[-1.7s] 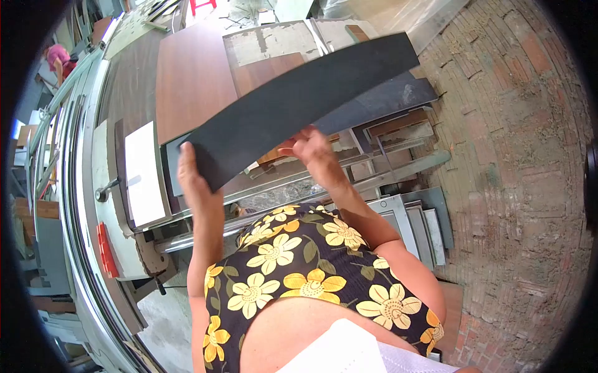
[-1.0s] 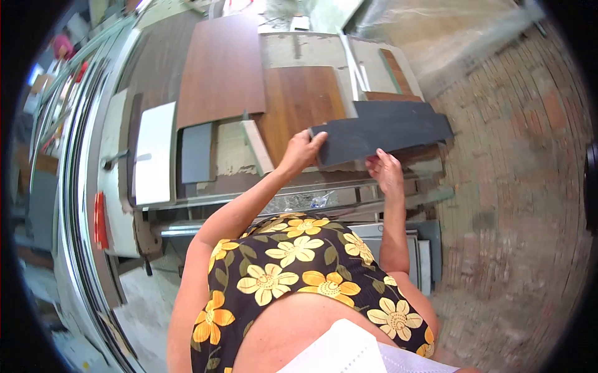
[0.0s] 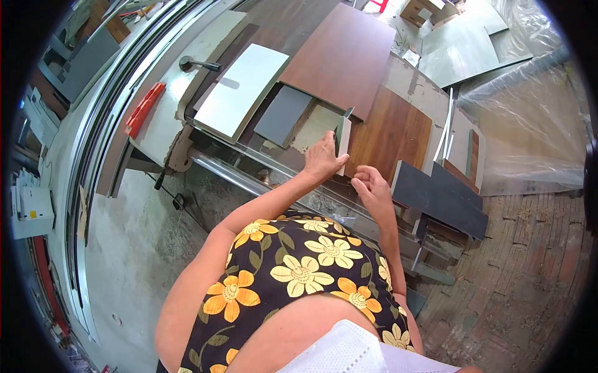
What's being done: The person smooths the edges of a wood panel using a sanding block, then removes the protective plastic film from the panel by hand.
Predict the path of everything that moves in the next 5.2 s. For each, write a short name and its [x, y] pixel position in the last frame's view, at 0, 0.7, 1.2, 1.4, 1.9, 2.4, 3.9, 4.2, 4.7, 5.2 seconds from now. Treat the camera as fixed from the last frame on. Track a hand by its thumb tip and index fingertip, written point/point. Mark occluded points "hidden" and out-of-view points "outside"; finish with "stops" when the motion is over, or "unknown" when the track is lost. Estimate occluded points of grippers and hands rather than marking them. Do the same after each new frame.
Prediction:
green sanding block with metal blade: [343, 142] [369, 152] [371, 124] [364, 124] [367, 143] [365, 176] [407, 159] [406, 153] [404, 148] [421, 132]
large reddish-brown wood panel: [340, 60] [340, 60] [344, 59] [345, 58] [343, 71] [337, 86] [366, 97] [377, 99] [384, 104] [390, 106]
left hand: [345, 157]/[329, 134] [353, 178]/[361, 156] [298, 90]/[287, 74] [299, 85]/[287, 75] [287, 81]/[274, 80] [284, 96]/[277, 108] [318, 164]/[310, 147] [322, 167]/[318, 148] [321, 170]/[325, 146] [318, 172]/[327, 151]
right hand: [355, 180]/[359, 171] [364, 152]/[361, 147] [372, 116]/[369, 115] [364, 117]/[363, 117] [366, 137]/[365, 135] [360, 174]/[359, 168] [416, 181]/[420, 147] [417, 172]/[417, 138] [416, 159]/[408, 139] [432, 139]/[422, 125]

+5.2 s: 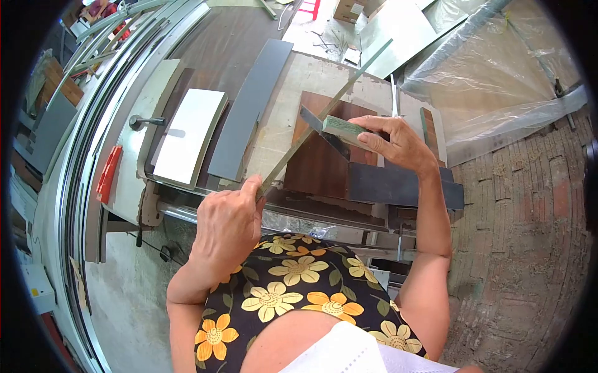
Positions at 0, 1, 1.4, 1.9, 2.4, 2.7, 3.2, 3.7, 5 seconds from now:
green sanding block with metal blade: [351, 132] [394, 99] [389, 104] [409, 90] [425, 74] [429, 77] [389, 105] [291, 176] [389, 57]
large reddish-brown wood panel: [324, 114] [329, 113] [328, 112] [331, 109] [334, 111] [333, 109] [315, 117] [293, 115] [307, 109]
left hand: [256, 202]/[258, 180] [249, 209]/[249, 187] [246, 210]/[247, 187] [247, 211]/[248, 188] [250, 214]/[251, 190] [249, 209]/[251, 188] [239, 201]/[242, 183] [237, 190]/[234, 177] [246, 207]/[243, 189]
right hand: [359, 137]/[349, 126] [396, 95]/[385, 90] [391, 100]/[381, 96] [408, 82]/[400, 81] [425, 64]/[417, 64] [431, 65]/[423, 66] [393, 97]/[379, 92] [301, 185]/[294, 166] [389, 44]/[383, 43]

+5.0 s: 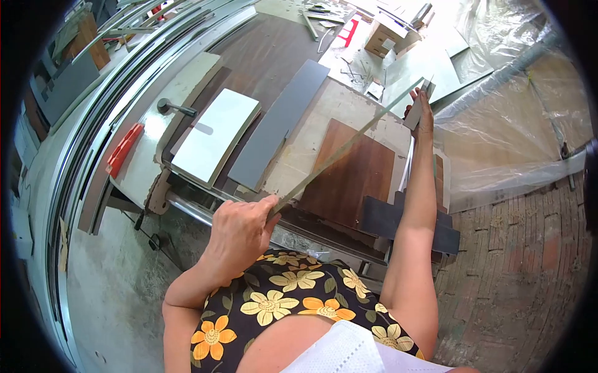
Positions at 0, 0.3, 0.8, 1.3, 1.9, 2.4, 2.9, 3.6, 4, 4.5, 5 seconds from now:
green sanding block with metal blade: [419, 104] [421, 105] [512, 80] [476, 43] [464, 27] [544, 158] [520, 204] [511, 163] [510, 149] [513, 155] [513, 147]
large reddish-brown wood panel: [350, 142] [352, 147] [375, 119] [358, 82] [392, 76] [454, 95] [482, 134] [483, 142] [482, 142] [482, 137] [481, 134]
left hand: [275, 218]/[276, 201] [273, 222]/[275, 203] [267, 186]/[270, 172] [288, 152]/[285, 146] [391, 92]/[369, 7] [431, 100]/[431, 82] [447, 151]/[461, 136] [449, 158]/[459, 144] [451, 160]/[462, 142] [449, 156]/[459, 136] [447, 153]/[459, 133]
right hand: [421, 93]/[416, 89] [426, 91]/[417, 87] [515, 58]/[511, 51] [424, 34]/[443, 0] [427, 25]/outside [552, 161]/[542, 137] [510, 217]/[525, 180] [509, 173]/[514, 145] [511, 149]/[514, 128] [516, 157]/[521, 133] [513, 154]/[517, 129]

